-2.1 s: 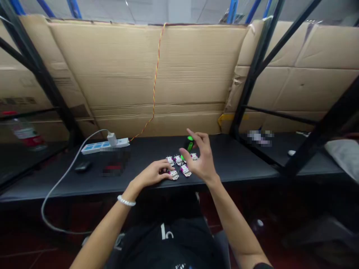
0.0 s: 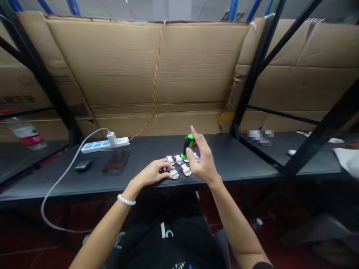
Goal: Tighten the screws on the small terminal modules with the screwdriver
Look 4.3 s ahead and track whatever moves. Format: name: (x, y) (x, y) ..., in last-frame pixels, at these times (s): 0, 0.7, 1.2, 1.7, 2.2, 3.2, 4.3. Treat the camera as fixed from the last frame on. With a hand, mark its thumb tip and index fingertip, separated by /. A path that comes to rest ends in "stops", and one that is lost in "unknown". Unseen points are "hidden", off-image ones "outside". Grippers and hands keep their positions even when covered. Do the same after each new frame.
green and black screwdriver: (187, 147) (188, 148) (187, 148) (189, 147) (188, 147) (189, 148) (198, 144)
right hand: (187, 148)/(188, 126) (186, 148)/(187, 128) (190, 148)/(188, 128) (190, 147)/(189, 127) (188, 148)/(187, 129) (189, 149)/(189, 128) (198, 144)/(199, 125)

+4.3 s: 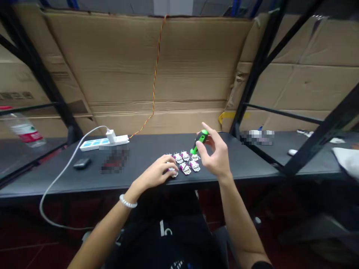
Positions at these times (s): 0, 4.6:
left hand: (177, 171)/(178, 173) (171, 177)/(178, 172)

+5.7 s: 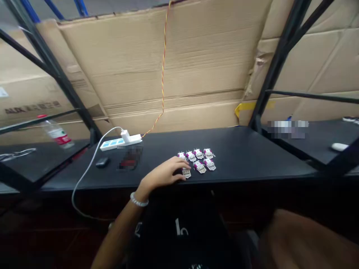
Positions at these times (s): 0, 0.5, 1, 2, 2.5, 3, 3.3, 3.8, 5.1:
green and black screwdriver: hidden (262, 201) (259, 203) (202, 209) (199, 188) (202, 145) (197, 146) stops
left hand: (186, 179)/(192, 172) (186, 177)/(191, 171) (187, 178)/(191, 171) (182, 185)/(190, 182) (181, 170)/(183, 172) (182, 176)/(192, 171) (184, 175)/(191, 174) stops

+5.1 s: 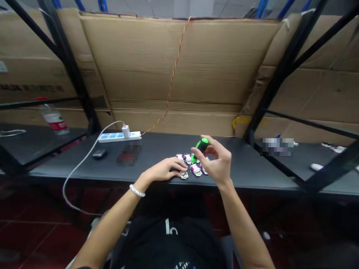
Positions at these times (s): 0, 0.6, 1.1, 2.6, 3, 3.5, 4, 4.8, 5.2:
right hand: (192, 149)/(199, 138) (197, 150)/(196, 134) (199, 149)/(198, 133) (198, 147)/(198, 134) (200, 147)/(198, 132) (200, 148)/(199, 132) stops

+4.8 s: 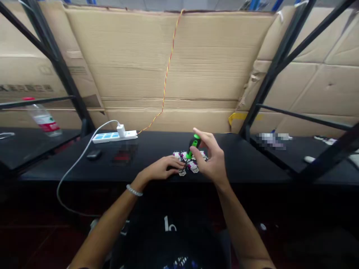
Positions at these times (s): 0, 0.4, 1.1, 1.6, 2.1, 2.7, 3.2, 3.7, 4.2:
green and black screwdriver: (192, 147) (193, 147) (196, 148) (195, 148) (195, 147) (201, 145) (203, 144) (199, 144) (207, 141)
right hand: (192, 147)/(192, 129) (194, 147)/(192, 128) (197, 146)/(196, 127) (198, 146)/(196, 126) (193, 148)/(195, 128) (199, 145)/(201, 126) (203, 144)/(203, 125) (201, 145)/(200, 125) (208, 142)/(211, 121)

